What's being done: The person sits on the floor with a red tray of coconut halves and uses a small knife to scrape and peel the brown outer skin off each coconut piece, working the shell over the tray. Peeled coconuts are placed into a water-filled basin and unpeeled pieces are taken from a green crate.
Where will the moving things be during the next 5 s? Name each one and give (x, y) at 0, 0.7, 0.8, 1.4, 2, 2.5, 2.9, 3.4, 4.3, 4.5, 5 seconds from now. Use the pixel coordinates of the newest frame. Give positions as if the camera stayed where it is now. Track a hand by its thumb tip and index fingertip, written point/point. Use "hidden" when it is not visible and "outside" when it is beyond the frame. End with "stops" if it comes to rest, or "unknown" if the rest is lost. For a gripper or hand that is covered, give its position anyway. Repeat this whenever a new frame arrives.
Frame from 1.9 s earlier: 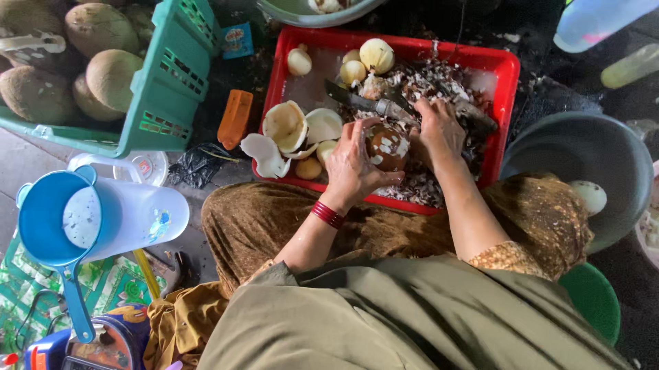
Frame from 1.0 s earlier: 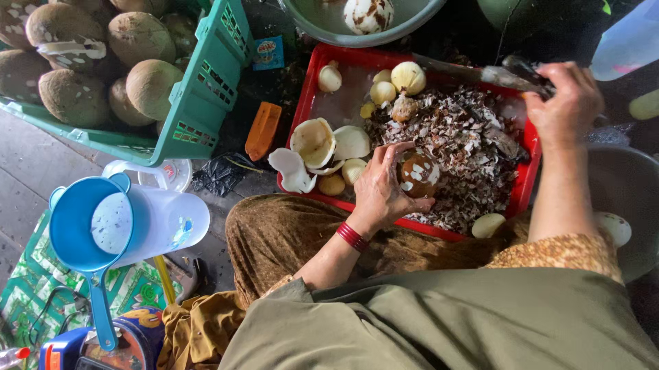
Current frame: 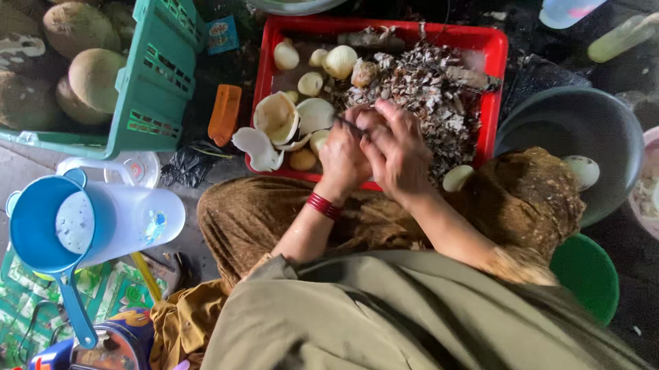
brown-skinned coconut kernel: (369, 139) (375, 133) (374, 133) (371, 129) (375, 138) stops
small dark peeler: (353, 127) (389, 93) (351, 123) (365, 103) (377, 95) (382, 89) (383, 89) (394, 86) (378, 101) (383, 93) (392, 104)
left hand: (388, 146)/(375, 108) (393, 158)/(363, 106) (391, 152)/(360, 103) (387, 154)/(363, 105) (383, 153)/(374, 101) (388, 159)/(363, 106) (387, 147)/(369, 103) (393, 154)/(367, 100) (388, 137)/(371, 106) (384, 158)/(370, 104) (391, 160)/(372, 109)
right hand: (369, 126)/(375, 109) (390, 109)/(382, 100) (384, 118)/(388, 98) (372, 114)/(371, 107) (385, 102)/(377, 106) (384, 105)/(374, 116) (381, 108)/(375, 112) (390, 110)/(384, 106) (389, 116)/(386, 111) (400, 98)/(382, 96) (383, 112)/(382, 106)

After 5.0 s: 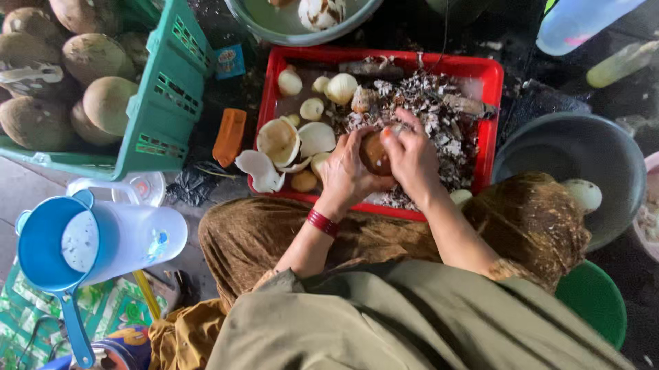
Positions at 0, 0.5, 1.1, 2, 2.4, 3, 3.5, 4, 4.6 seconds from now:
small dark peeler: (391, 124) (357, 141) (368, 130) (384, 116) (385, 104) hidden hidden hidden (380, 113)
right hand: (383, 132)/(382, 127) (378, 147)/(377, 134) (382, 128)/(383, 113) (391, 119)/(380, 118) (382, 119)/(381, 108) (392, 147)/(395, 146) (382, 148)/(378, 137) (383, 137)/(382, 137) (376, 125)/(372, 123)

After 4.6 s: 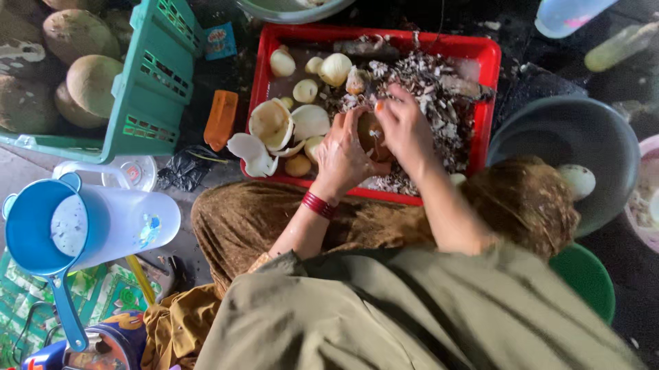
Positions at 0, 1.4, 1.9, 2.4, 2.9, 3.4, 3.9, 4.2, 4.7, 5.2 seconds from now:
small dark peeler: (375, 96) (349, 124) (347, 131) (377, 91) (385, 95) (392, 98) (401, 88) (374, 87) (388, 95) (377, 89)
left hand: (383, 160)/(364, 111) (387, 149)/(371, 107) (385, 149)/(359, 98) (391, 160)/(368, 105) (386, 147)/(363, 107) (388, 168)/(365, 109) (392, 161)/(352, 99) (387, 155)/(362, 105) (387, 171)/(365, 109) (385, 166)/(368, 108)
right hand: (371, 108)/(367, 106) (371, 129)/(373, 117) (378, 128)/(385, 112) (382, 117)/(379, 113) (373, 111)/(374, 108) (396, 102)/(388, 117) (403, 101)/(389, 106) (385, 106)/(380, 104) (395, 108)/(382, 110) (373, 106)/(375, 111)

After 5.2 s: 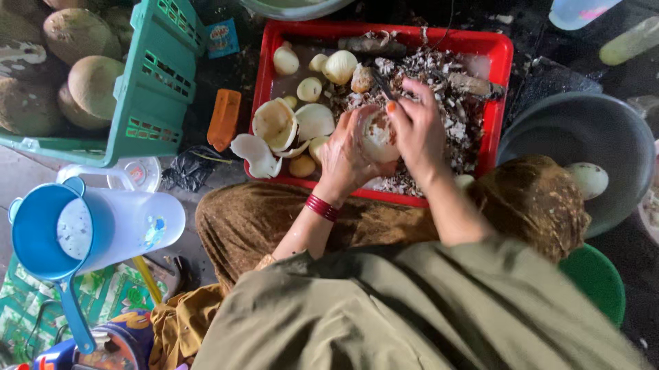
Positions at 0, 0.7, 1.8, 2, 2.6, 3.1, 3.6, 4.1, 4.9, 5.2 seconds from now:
brown-skinned coconut kernel: (378, 137) (380, 133) (380, 137) (383, 135) (377, 137) (374, 137) (364, 128) (371, 135) (375, 143) (378, 142)
small dark peeler: (383, 87) (400, 90) (384, 85) (387, 88) (401, 90) (383, 108) (382, 91) (406, 82) (384, 98) (384, 100)
left hand: (391, 166)/(374, 107) (395, 164)/(363, 97) (390, 163)/(376, 109) (392, 161)/(379, 110) (390, 171)/(365, 108) (391, 160)/(372, 101) (394, 152)/(336, 106) (386, 160)/(354, 105) (387, 169)/(368, 112) (385, 172)/(372, 112)
right hand: (379, 105)/(381, 110) (408, 110)/(393, 109) (378, 97)/(382, 92) (394, 111)/(402, 100) (409, 107)/(398, 107) (391, 115)/(388, 108) (396, 106)/(386, 101) (397, 104)/(384, 102) (386, 112)/(379, 117) (387, 112)/(379, 112)

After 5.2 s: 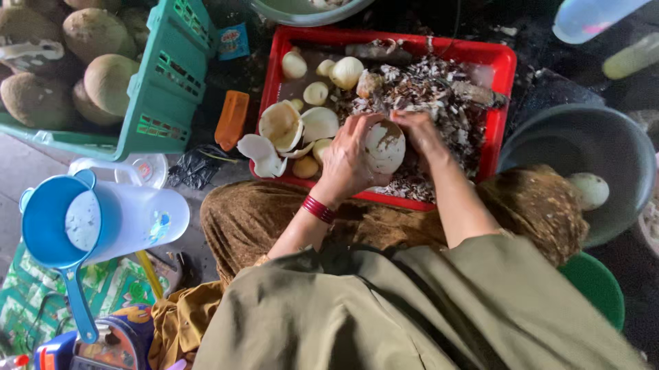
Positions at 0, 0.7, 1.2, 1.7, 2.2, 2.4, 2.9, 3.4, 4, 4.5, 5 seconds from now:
small dark peeler: (388, 106) hidden hidden (364, 127) (367, 123) (394, 95) (405, 99) (384, 110) (393, 92) (376, 104) (408, 99)
left hand: (388, 176)/(377, 117) (392, 168)/(376, 117) (397, 162)/(376, 108) (396, 163)/(383, 114) (399, 172)/(387, 114) (395, 177)/(386, 118) (391, 164)/(381, 110) (395, 169)/(386, 116) (396, 158)/(375, 109) (395, 158)/(378, 107) (394, 157)/(373, 104)
right hand: (391, 118)/(383, 117) (383, 129)/(384, 119) (400, 131)/(394, 134) (390, 135)/(389, 123) (387, 136)/(385, 124) (390, 118)/(389, 117) (409, 119)/(405, 110) (400, 122)/(396, 120) (396, 113)/(388, 108) (393, 107)/(391, 106) (415, 114)/(401, 111)

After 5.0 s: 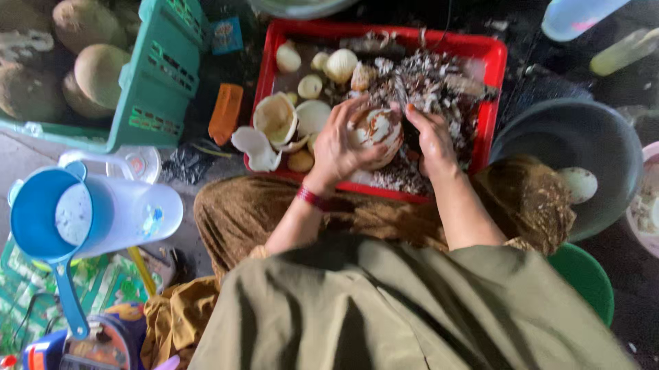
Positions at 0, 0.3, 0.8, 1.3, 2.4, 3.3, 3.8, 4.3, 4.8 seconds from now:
brown-skinned coconut kernel: (375, 135) (376, 133) (380, 136) (377, 133) (372, 130) (385, 139) (372, 132) (366, 145) (378, 139)
small dark peeler: (402, 95) (383, 103) (397, 103) (390, 108) (371, 82) (401, 94) (398, 89) (355, 125) (379, 88)
left hand: (388, 152)/(367, 98) (391, 151)/(373, 107) (392, 159)/(377, 108) (392, 152)/(374, 104) (387, 158)/(365, 107) (391, 169)/(376, 107) (383, 161)/(364, 106) (392, 153)/(378, 111) (388, 165)/(373, 111)
right hand: (409, 109)/(395, 107) (388, 111)/(385, 103) (392, 110)/(388, 105) (398, 114)/(396, 102) (376, 109)/(373, 109) (409, 103)/(397, 98) (398, 115)/(389, 112) (376, 126)/(376, 114) (382, 113)/(373, 113)

